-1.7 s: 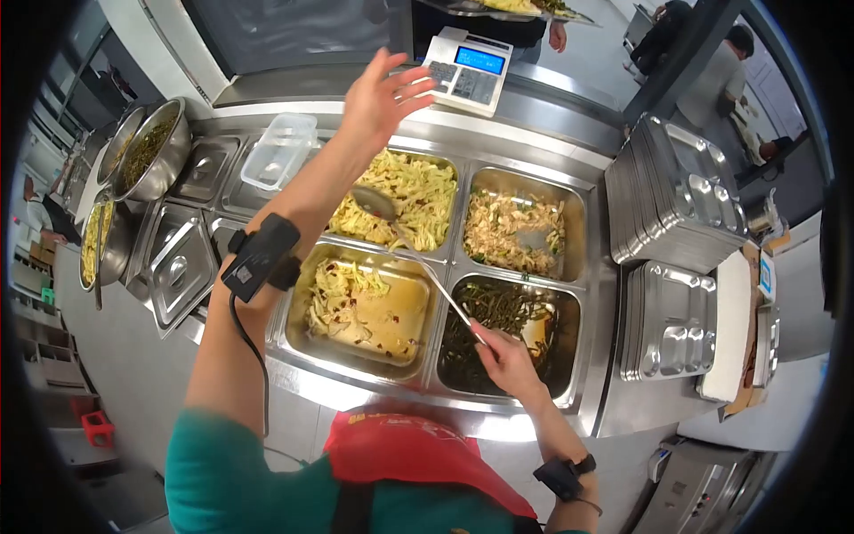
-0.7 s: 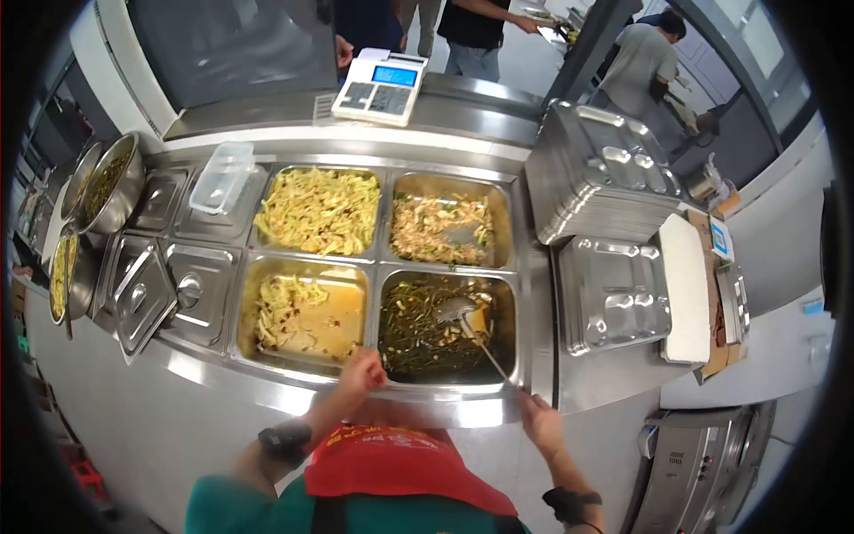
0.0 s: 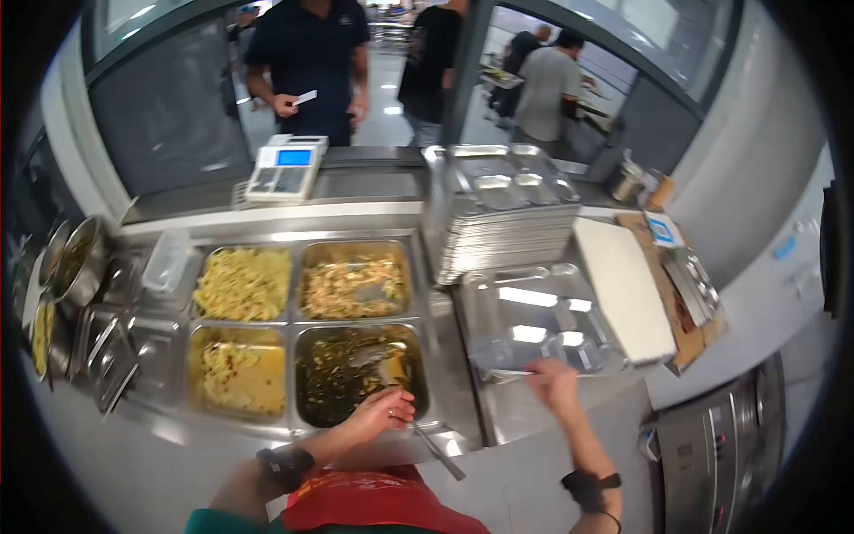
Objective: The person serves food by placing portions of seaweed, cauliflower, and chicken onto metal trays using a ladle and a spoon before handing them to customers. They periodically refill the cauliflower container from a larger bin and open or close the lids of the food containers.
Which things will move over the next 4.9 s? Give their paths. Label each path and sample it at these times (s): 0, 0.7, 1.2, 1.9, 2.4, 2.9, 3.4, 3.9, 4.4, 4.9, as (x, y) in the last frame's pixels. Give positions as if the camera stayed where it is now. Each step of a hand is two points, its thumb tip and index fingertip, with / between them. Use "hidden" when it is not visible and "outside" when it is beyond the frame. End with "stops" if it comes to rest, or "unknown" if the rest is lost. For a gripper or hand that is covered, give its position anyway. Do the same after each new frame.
long steel ladle: (411, 419) (424, 414) (388, 428) (428, 435) (442, 433) (425, 433) (390, 434) (410, 339) (390, 313) (396, 313)
steel compartment tray: (540, 320) (337, 363) (251, 468) (299, 482) (247, 425) (242, 417) (289, 397) (284, 401) (291, 401) (281, 381)
left hand: (397, 391)/(411, 399) (259, 428)/(270, 421) (225, 528)/(235, 521) outside/(277, 527) (235, 488)/(245, 479) (234, 468)/(243, 459) (265, 437)/(275, 433) (257, 448)/(269, 444) (262, 472)/(273, 470) (255, 442)/(263, 441)
right hand: (530, 378)/(532, 370) (456, 446)/(442, 426) (453, 468)/(434, 453) (467, 469)/(456, 454) (482, 478)/(471, 462) (469, 480)/(458, 462) (415, 495)/(410, 471) (447, 398)/(439, 375) (411, 322)/(401, 314) (414, 336)/(407, 323)

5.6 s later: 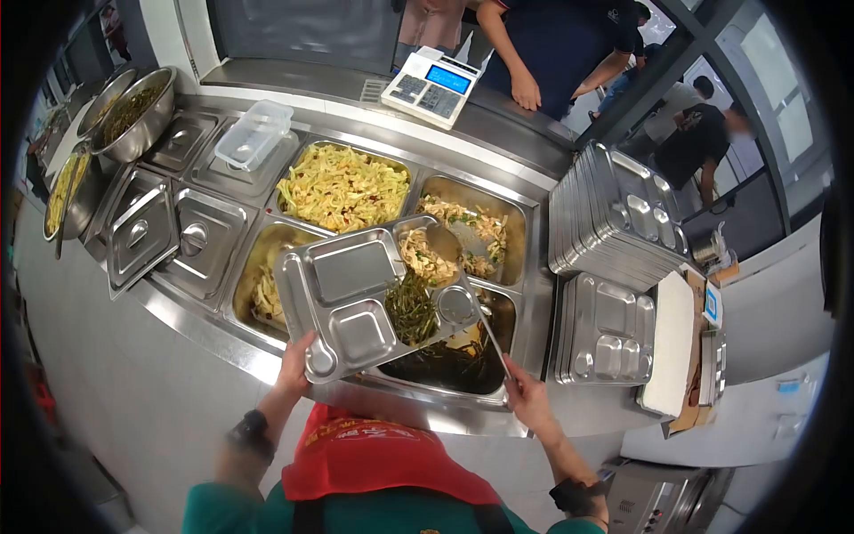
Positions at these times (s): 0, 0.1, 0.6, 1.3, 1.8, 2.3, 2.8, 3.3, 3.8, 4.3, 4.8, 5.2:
long steel ladle: (479, 314) (498, 286) (485, 296) (478, 351) (480, 349) (471, 367) (471, 367) (465, 356) (460, 345) (463, 382) (482, 398) (505, 388)
steel compartment tray: (378, 294) (372, 292) (356, 305) (383, 280) (453, 239) (524, 142) (677, 143) (677, 143) hidden hidden hidden hidden
steel compartment tray: (607, 331) (607, 331) (607, 331) (607, 331) (607, 331) (607, 331) (611, 342) (531, 356) (321, 291) (301, 339) (326, 310) (352, 288)
left hand: (310, 331)/(316, 331) (304, 334)/(309, 329) (274, 355)/(284, 356) (328, 298)/(338, 297) (346, 233)/(358, 235) (384, 107)/(397, 111) (533, 211)/(527, 210) (470, 382)/(477, 368) (259, 365)/(270, 354) (255, 407)/(267, 400) (282, 377)/(292, 373) (313, 342)/(316, 335)
right hand: (510, 383)/(509, 357) (522, 362)/(520, 340) (503, 322)/(497, 308) (506, 423)/(505, 395) (490, 443)/(493, 423) (563, 389)/(576, 375) (595, 370)/(603, 368) (490, 441)/(487, 431) (496, 400)/(492, 383) (497, 434)/(492, 418) (504, 447)/(500, 429) (530, 457)/(527, 436)

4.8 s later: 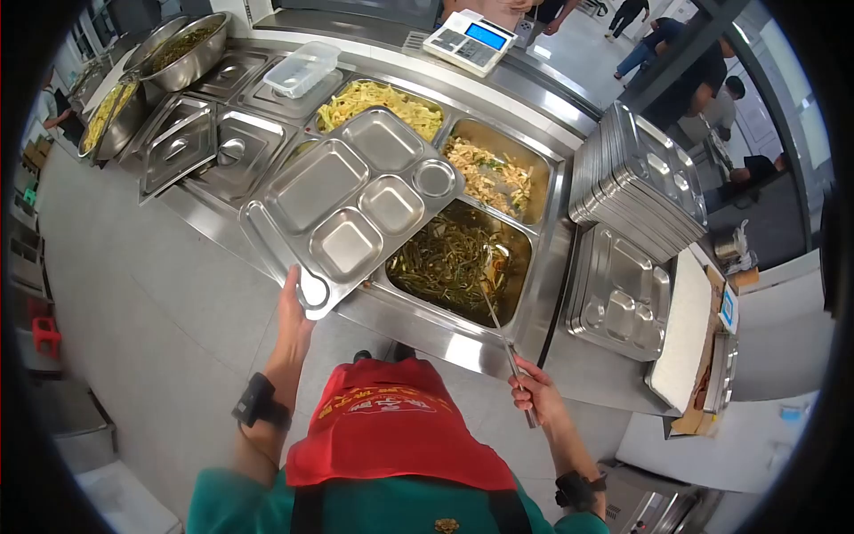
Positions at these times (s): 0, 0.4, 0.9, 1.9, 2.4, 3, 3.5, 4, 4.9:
long steel ladle: (499, 327) (526, 310) (496, 281) (507, 214) (531, 215) (505, 225) (475, 147) (459, 150) (455, 166)
steel compartment tray: (351, 206) (379, 194) (409, 217) (381, 263) (410, 234) (403, 208) (346, 212) (309, 186) (357, 115)
left hand: (294, 266)/(305, 265) (333, 236)/(337, 235) (355, 253)/(364, 253) (306, 326)/(316, 326) (346, 283)/(349, 282) (329, 239)/(335, 240) (269, 260)/(277, 262) (240, 247)/(253, 250) (286, 141)/(304, 147)
right hand: (520, 378)/(516, 357) (549, 382)/(547, 357) (503, 361)/(507, 338) (539, 229)/(527, 218) (557, 240)/(551, 226) (538, 289)/(535, 261) (487, 162)/(482, 149) (464, 140)/(459, 134) (500, 190)/(486, 165)

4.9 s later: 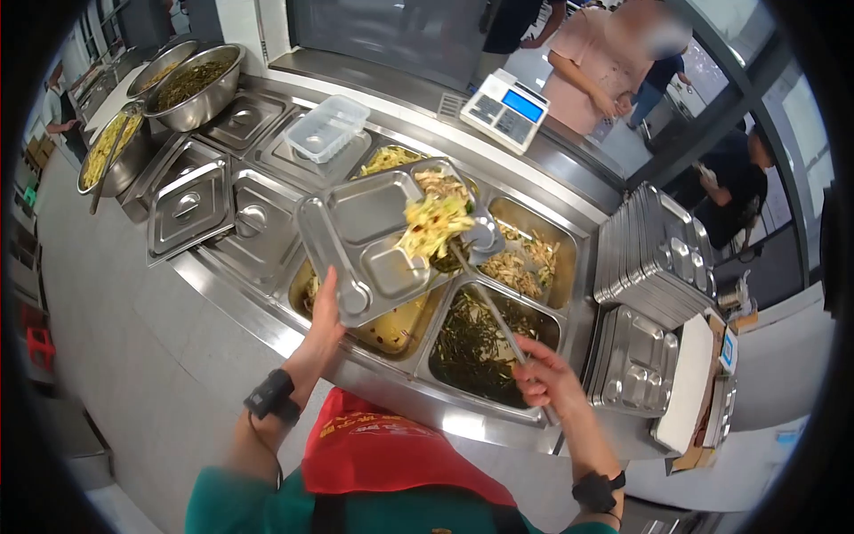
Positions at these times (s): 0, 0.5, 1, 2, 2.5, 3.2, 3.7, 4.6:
long steel ladle: (486, 302) (511, 307) (474, 380) (444, 379) (478, 403) (478, 403) (509, 377) (501, 393)
steel compartment tray: (395, 238) (461, 235) (490, 196) hidden hidden hidden hidden hidden
steel compartment tray: (636, 363) (636, 363) (636, 363) (636, 363) (636, 363) (634, 415) (440, 360) (366, 407)
left hand: (331, 269)/(345, 268) (391, 244)/(404, 249) (425, 187)/(437, 188) (382, 289)/(388, 291) (442, 350)/(441, 355) (552, 386)/(549, 385) (355, 409)/(360, 401) (298, 436)/(304, 434)
right hand: (527, 367)/(519, 339) (527, 401)/(534, 379) (475, 425)/(482, 405) (442, 433)/(452, 414) (576, 400)/(587, 389) (549, 438)/(556, 429) (539, 424)/(539, 406) (518, 450)/(516, 437)

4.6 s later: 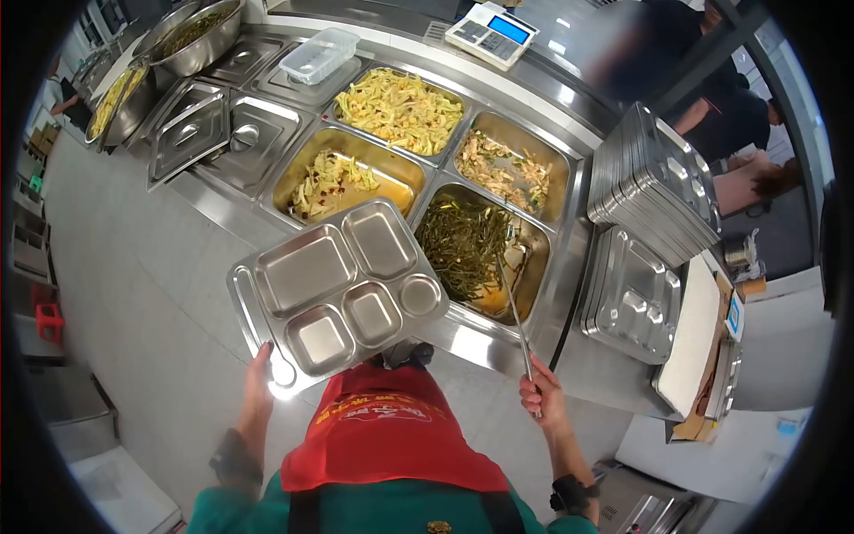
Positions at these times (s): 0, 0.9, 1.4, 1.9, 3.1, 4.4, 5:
long steel ladle: (511, 304) (500, 280) (548, 171) (545, 212) (544, 236) (519, 272) (548, 200)
steel compartment tray: (336, 291) (413, 223) (416, 228) (398, 240) (449, 200) (355, 164) (321, 194)
left hand: (262, 345)/(271, 345) (347, 250)/(357, 250) (338, 274)/(348, 275) (323, 291)/(331, 293) (370, 215)/(377, 219) (294, 233)/(299, 228) (258, 259)/(269, 263)
right hand: (534, 372)/(531, 355) (525, 380)/(529, 356) (569, 200)/(564, 181) (581, 225)/(570, 217) (566, 301)/(570, 275) (601, 295)/(600, 278) (574, 264)/(575, 236)

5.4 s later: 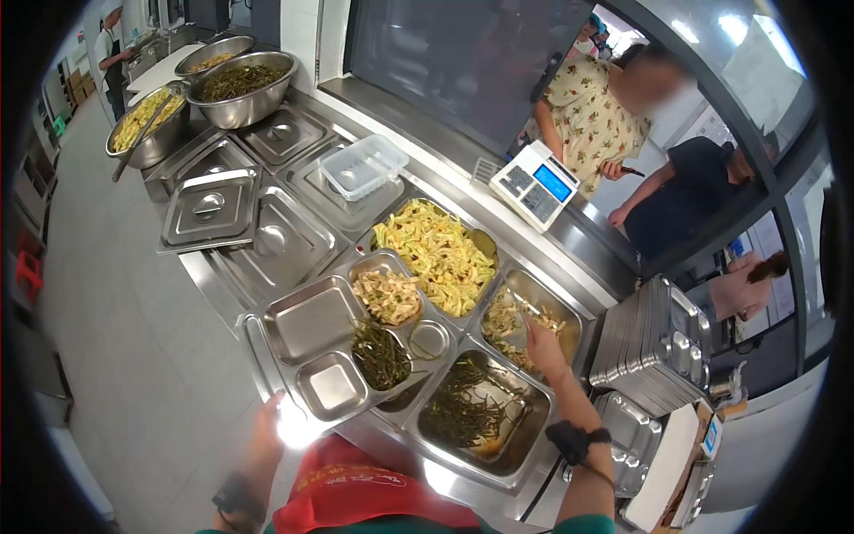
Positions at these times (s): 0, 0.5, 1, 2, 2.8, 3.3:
long steel ladle: (511, 296) (497, 304) (500, 317) (484, 304) (477, 360) (486, 362)
steel compartment tray: (347, 344) (358, 338) (362, 328) (362, 331) (395, 287) (446, 283)
left hand: (276, 395)/(281, 393) (286, 383)/(294, 383) (290, 376)/(299, 376) (297, 384)/(302, 382) (337, 314)/(351, 312) (372, 292)/(387, 296)
right hand: (530, 334)/(528, 316) (514, 316)/(506, 307) (520, 327)/(510, 316) (505, 323)/(496, 312) (512, 416)/(503, 394) (487, 456)/(495, 434)

